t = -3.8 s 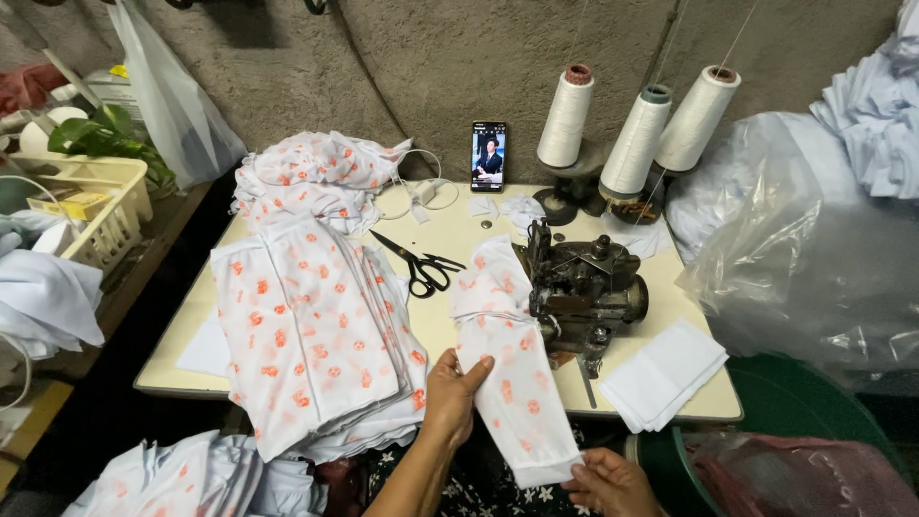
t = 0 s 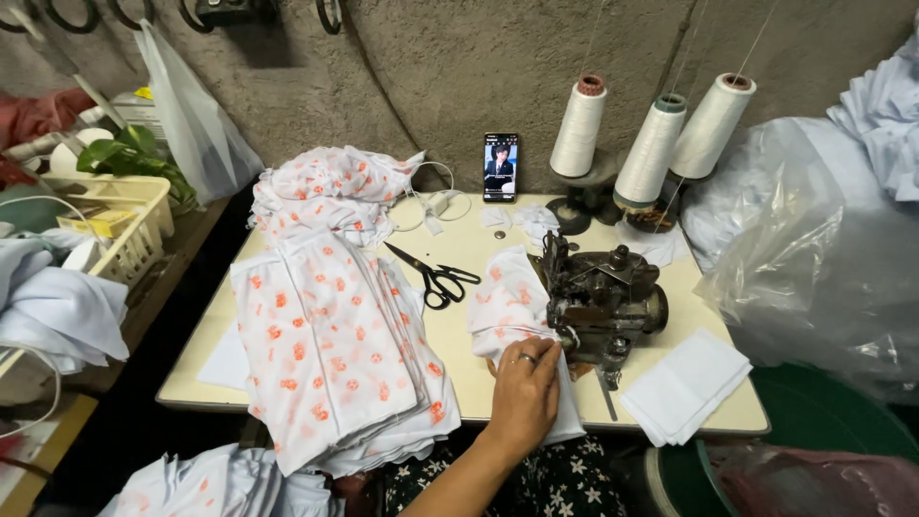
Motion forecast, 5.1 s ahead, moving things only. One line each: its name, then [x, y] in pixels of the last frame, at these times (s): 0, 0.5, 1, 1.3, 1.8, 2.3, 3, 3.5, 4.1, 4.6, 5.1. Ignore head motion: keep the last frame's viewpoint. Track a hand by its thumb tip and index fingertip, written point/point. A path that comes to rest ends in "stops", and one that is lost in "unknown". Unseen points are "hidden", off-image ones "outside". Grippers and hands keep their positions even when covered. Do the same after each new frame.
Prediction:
white baby pants with orange print: [511, 323] [509, 324] [522, 344] [521, 345] [517, 342] [521, 332] [518, 325] [520, 324] [519, 349] stops
left hand: [552, 366]/[558, 340] [552, 365]/[557, 337] [503, 364]/[483, 361] [507, 366]/[504, 363] [505, 367]/[493, 354] [521, 349]/[497, 328] [562, 347]/[558, 325] [562, 346]/[558, 327] [524, 239]/[516, 247] [527, 212]/[505, 185] [513, 364]/[529, 361]

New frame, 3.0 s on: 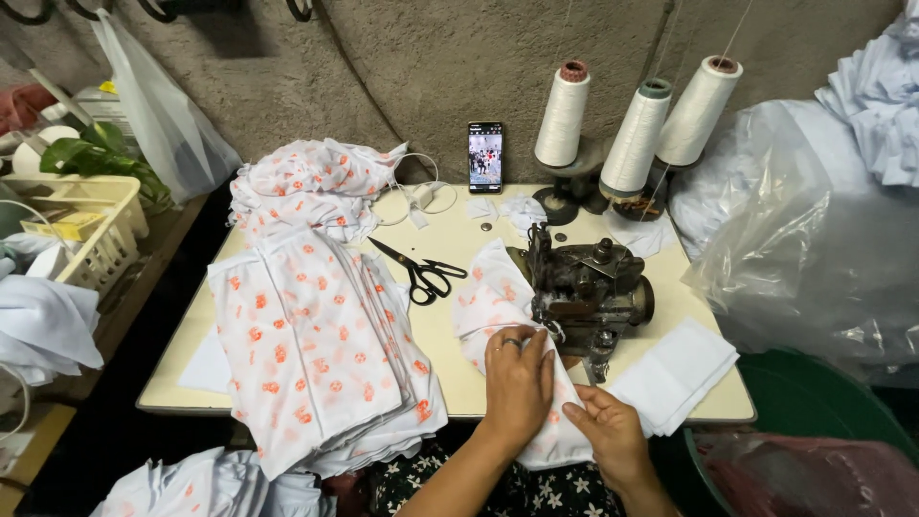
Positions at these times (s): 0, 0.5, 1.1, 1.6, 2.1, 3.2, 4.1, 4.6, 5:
white baby pants with orange print: [503, 327] [505, 326] [507, 349] [506, 357] [510, 356] [507, 345] [500, 326] stops
left hand: [547, 352]/[543, 328] [546, 350]/[543, 330] [510, 235]/[502, 244] [511, 209]/[488, 180] [497, 369]/[514, 364] [540, 349]/[538, 324] [536, 354]/[539, 329] [535, 422]/[539, 404] [532, 423]/[535, 412]
right hand: [565, 411]/[564, 390] [553, 420]/[551, 400] [539, 439]/[540, 429] [537, 442]/[533, 430] [554, 438]/[558, 444] [538, 447]/[541, 444] [525, 417]/[530, 412] [537, 421]/[537, 402] [543, 417]/[546, 393]

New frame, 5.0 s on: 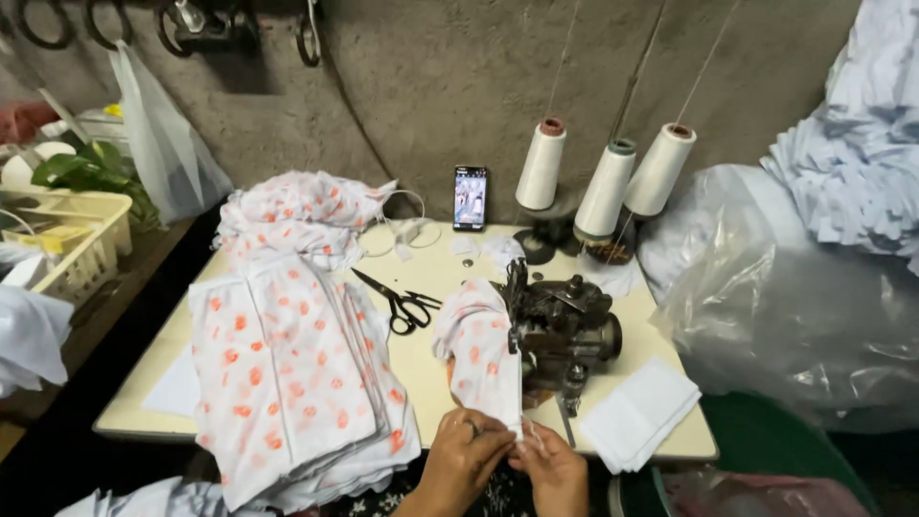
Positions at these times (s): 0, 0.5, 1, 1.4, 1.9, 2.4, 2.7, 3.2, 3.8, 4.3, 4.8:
white baby pants with orange print: [482, 352] [483, 351] [483, 349] [484, 351] [484, 352] [485, 360] [483, 359] [489, 360] [484, 342] [477, 318] [430, 323]
left hand: [510, 444]/[514, 433] [511, 439]/[512, 431] [517, 446]/[518, 435] [516, 448]/[516, 435] [515, 456]/[517, 445] [467, 388]/[459, 386] [454, 377]/[444, 364] [507, 353]/[506, 345] [494, 281]/[489, 277] [468, 255]/[466, 258] [411, 279]/[408, 269]
right hand: [520, 445]/[523, 422] [524, 445]/[526, 419] [525, 448]/[529, 422] [524, 447]/[526, 421] [523, 446]/[525, 421] [521, 446]/[525, 445] [511, 445]/[517, 426] [514, 448]/[525, 443] [515, 405]/[519, 392] [505, 384]/[513, 362] [509, 386]/[519, 370]

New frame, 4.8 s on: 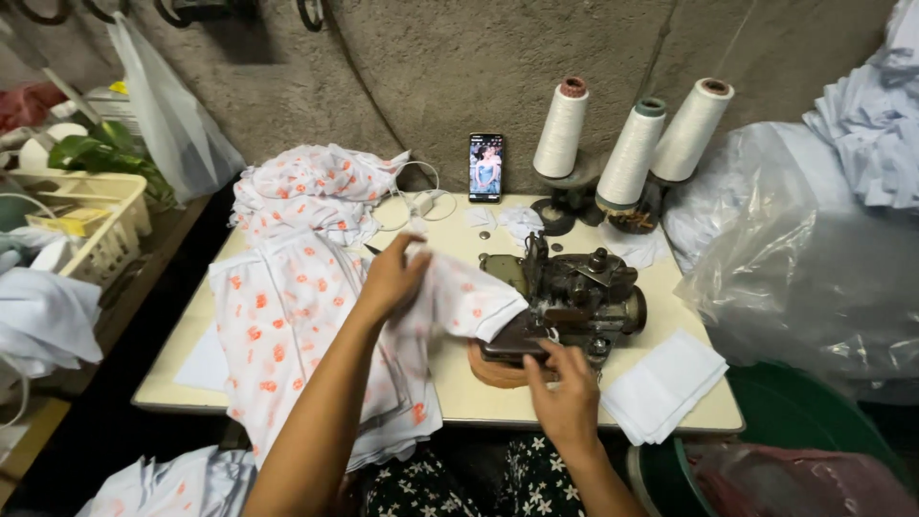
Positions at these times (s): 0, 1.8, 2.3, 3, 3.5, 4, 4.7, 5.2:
white baby pants with orange print: [448, 299] [477, 470] [402, 499] [339, 410] [264, 291] [294, 340] stops
right hand: [530, 361]/[539, 345] [535, 408]/[496, 412] [500, 475]/[475, 474] [418, 329]/[408, 302] [342, 312]/[353, 283] [378, 387]/[383, 358] [431, 408]/[434, 378] [457, 401]/[439, 393]

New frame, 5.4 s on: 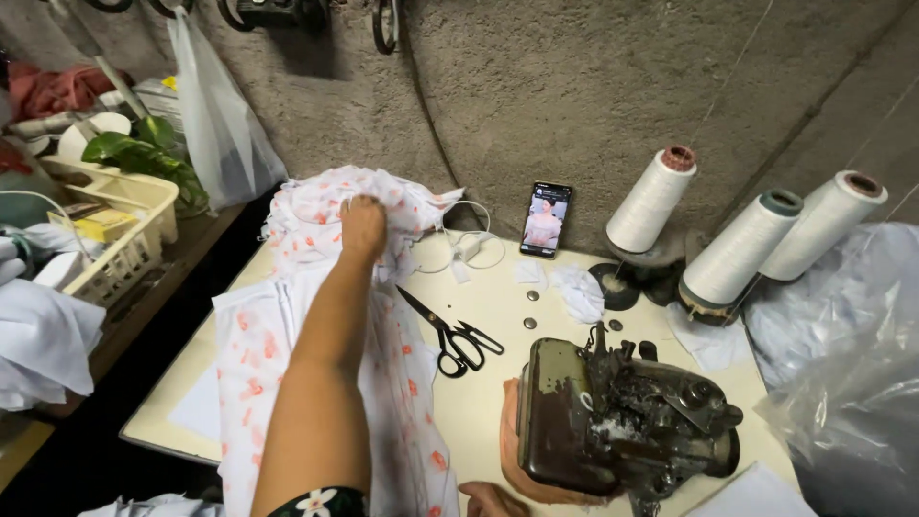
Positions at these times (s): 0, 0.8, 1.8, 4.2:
white fabric piece with orange print: [370, 204] outside outside outside
left hand: [375, 216]/[377, 215] [430, 481]/[432, 477] outside outside
right hand: [476, 510]/[459, 495] [518, 493]/[511, 451] outside outside

